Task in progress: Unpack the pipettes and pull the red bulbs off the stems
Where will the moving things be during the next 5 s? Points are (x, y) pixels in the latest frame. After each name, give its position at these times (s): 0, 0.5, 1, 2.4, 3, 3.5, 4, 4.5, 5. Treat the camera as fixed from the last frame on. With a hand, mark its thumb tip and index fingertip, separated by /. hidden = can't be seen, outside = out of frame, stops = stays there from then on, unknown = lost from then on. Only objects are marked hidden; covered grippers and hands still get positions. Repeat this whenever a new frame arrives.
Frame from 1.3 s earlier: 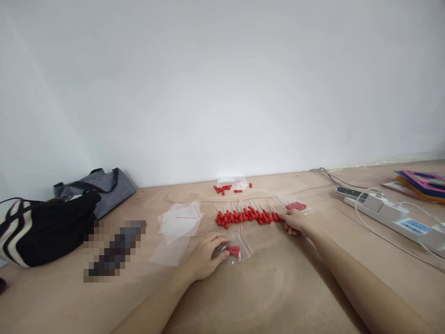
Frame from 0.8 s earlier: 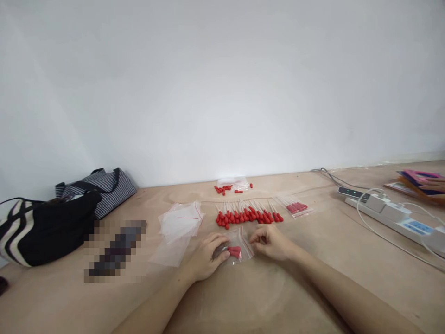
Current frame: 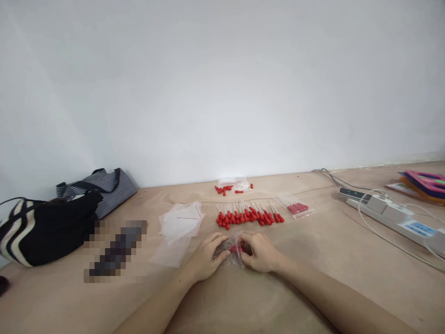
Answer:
clear zip bag with red seal: (230, 251) (231, 251) (232, 249) (182, 233) (183, 222) (181, 220) (178, 222) (183, 221) (183, 221)
clear zip bag with red seal: (295, 207) (295, 207) (295, 207) (294, 206) (295, 206) (294, 207) (295, 202) (240, 267) (237, 264)
small bunch of red-bulb pipettes: (235, 250) (241, 244) (284, 210) (280, 217) stops
bunch of red-bulb pipettes: (299, 210) (299, 210) hidden (295, 210) (295, 210) (294, 211) (289, 203) (241, 271) (239, 269)
small bunch of red-bulb pipettes: (296, 206) (296, 206) hidden hidden hidden hidden (297, 199) (241, 253) (237, 250)
left hand: (229, 252)/(233, 241) (228, 252)/(233, 241) (228, 252)/(233, 241) (177, 224)/(172, 218) (192, 235)/(191, 224) (193, 213)/(193, 206) (204, 211)/(203, 206) (233, 260)/(238, 243) (237, 257)/(243, 248)
right hand: (243, 255)/(238, 251) (242, 247)/(240, 247) (283, 211)/(281, 216) (300, 205)/(306, 205) (298, 206)/(304, 208) (301, 206)/(305, 205) (299, 195)/(299, 193) (241, 250)/(243, 234) (255, 256)/(255, 257)

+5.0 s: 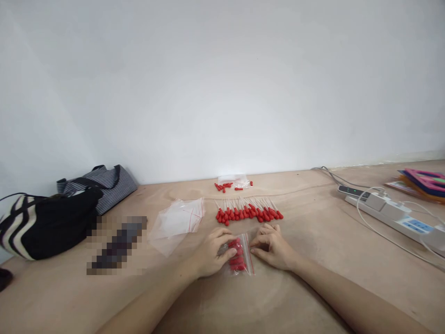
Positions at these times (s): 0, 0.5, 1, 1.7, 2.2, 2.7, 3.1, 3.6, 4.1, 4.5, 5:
clear zip bag with red seal: (235, 257) (227, 263) (227, 258) (224, 266) (225, 267) (225, 268) (224, 265) (233, 260) (237, 254) stops
bunch of red-bulb pipettes: (237, 263) (231, 268) (231, 261) (232, 267) (232, 266) (232, 266) (234, 260) (242, 259) (243, 253) stops
small bunch of red-bulb pipettes: (236, 246) (234, 247) (232, 248) (231, 255) (231, 255) (230, 255) (229, 250) (237, 246) stops
left hand: (236, 253)/(242, 243) (246, 256)/(254, 246) (244, 238)/(241, 229) (239, 244)/(241, 255) (239, 243)/(242, 252) (235, 244)/(240, 251) (234, 240)/(238, 251) (231, 280)/(235, 242) (233, 272)/(238, 236) (231, 270)/(236, 236) (232, 268)/(237, 239)
right hand: (253, 251)/(253, 252) (257, 251)/(254, 255) (242, 258)/(248, 261) (245, 258)/(248, 263) (246, 253)/(246, 260) (246, 250)/(244, 255) (249, 248)/(252, 257) (257, 250)/(249, 256) (248, 245)/(246, 247) (248, 266)/(245, 250) (249, 266)/(249, 253)

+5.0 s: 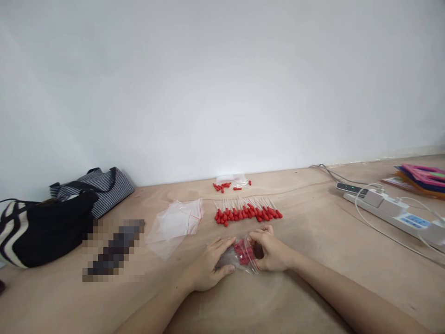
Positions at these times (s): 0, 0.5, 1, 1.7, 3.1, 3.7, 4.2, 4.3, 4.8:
bunch of red-bulb pipettes: (243, 255) (261, 245) (274, 245) (284, 240) (210, 218) stops
left hand: (232, 270)/(237, 240) (231, 268)/(238, 243) (230, 268)/(238, 243) (229, 260)/(235, 243) (212, 206)/(210, 205) (228, 249)/(230, 234) (235, 273)/(236, 237) stops
right hand: (250, 267)/(249, 253) (266, 255)/(260, 245) (274, 260)/(275, 251) (275, 237)/(284, 245) (252, 241)/(253, 245) (249, 248)/(249, 249) (242, 255)/(239, 248) (241, 256)/(241, 250) (240, 260)/(243, 256)

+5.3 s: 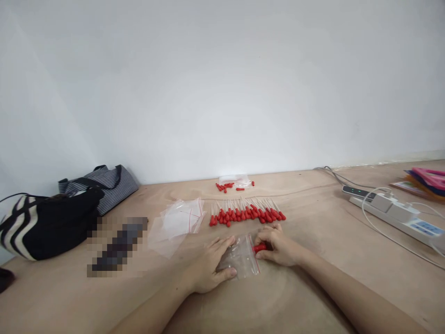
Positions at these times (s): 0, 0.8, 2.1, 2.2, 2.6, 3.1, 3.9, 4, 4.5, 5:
clear zip bag with red seal: (238, 259) (235, 265) (230, 261) (232, 262) (236, 259) (183, 224) (170, 234) stops
small bunch of red-bulb pipettes: (259, 248) (246, 235) (211, 218) (207, 220) (207, 220) (207, 220) (207, 220) hidden hidden hidden
red rubber pipette bulb: hidden hidden hidden hidden hidden hidden hidden (216, 222) (224, 222) (205, 235)
left hand: (236, 273)/(238, 239) (247, 226)/(246, 231) (225, 222)/(225, 220) (234, 245)/(235, 237) (230, 252)/(231, 236) (182, 214)/(185, 209) (204, 218)/(206, 216) (220, 223)/(217, 223) (228, 221)/(226, 227) (214, 228)/(213, 240)
right hand: (258, 255)/(259, 251) (247, 236)/(254, 246) (253, 236)/(259, 245) (250, 240)/(258, 249) (248, 243)/(252, 248) (252, 240)/(253, 246) (253, 240)/(255, 247) (254, 239)/(255, 246) stops

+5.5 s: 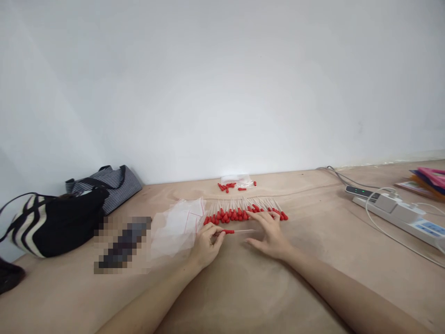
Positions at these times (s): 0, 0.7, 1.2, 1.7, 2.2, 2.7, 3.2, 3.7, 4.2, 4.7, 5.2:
red rubber pipette bulb: (228, 232) (237, 232) (237, 234) (234, 232) (216, 228) (218, 236) stops
red rubber pipette bulb: hidden hidden hidden hidden hidden hidden (222, 217) (217, 215) (239, 232) (241, 235) (242, 238)
left hand: (223, 232)/(225, 235) (235, 235)/(239, 231) (236, 234)/(236, 236) (232, 232)/(234, 235) (215, 233)/(221, 224) (223, 236)/(221, 232) (226, 219)/(224, 218) (220, 214)/(221, 216) (235, 235)/(237, 233) (241, 235)/(241, 238) (238, 236)/(240, 241)
right hand: (249, 237)/(248, 213) (249, 232)/(241, 231) (247, 232)/(242, 234) (249, 233)/(238, 232) (257, 232)/(245, 225) (243, 244)/(243, 241) (254, 228)/(251, 230) (256, 226)/(253, 228) (249, 233)/(243, 230) (251, 233)/(248, 236) (251, 235)/(249, 239)

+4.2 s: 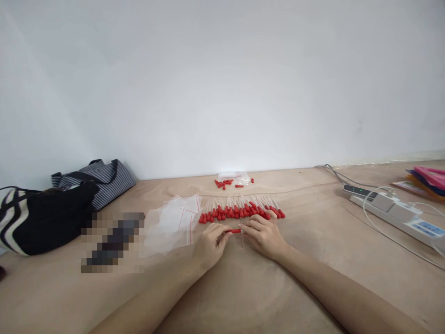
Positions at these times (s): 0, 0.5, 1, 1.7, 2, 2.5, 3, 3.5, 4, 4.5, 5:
red rubber pipette bulb: (234, 231) (237, 234) (237, 237) (231, 232) (226, 232) (221, 232) (222, 233) (226, 237) hidden hidden hidden
clear glass pipette stem: (246, 231) (245, 233) (244, 235) (242, 227) (246, 220) (243, 227) (241, 231) (247, 237) stops
glass pipette with red bulb: hidden hidden hidden hidden hidden hidden hidden (258, 211) (256, 207) (232, 224) (237, 245)
left hand: (230, 234)/(233, 232) (236, 234)/(237, 237) (233, 235)/(235, 240) (230, 230)/(232, 230) (223, 232)/(226, 232) (223, 232)/(225, 231) (223, 233)/(225, 225) (236, 239)/(237, 229) (236, 238)/(236, 231) (234, 226)/(237, 234) (236, 247)/(238, 243)
right hand: (245, 231)/(239, 229) (247, 231)/(244, 235) (247, 234)/(245, 238) (252, 231)/(241, 229) (256, 227)/(244, 221) (250, 230)/(244, 234) (242, 233)/(237, 232) (254, 210)/(252, 210) (253, 202)/(254, 207) (242, 241)/(238, 234) (247, 246)/(242, 238)

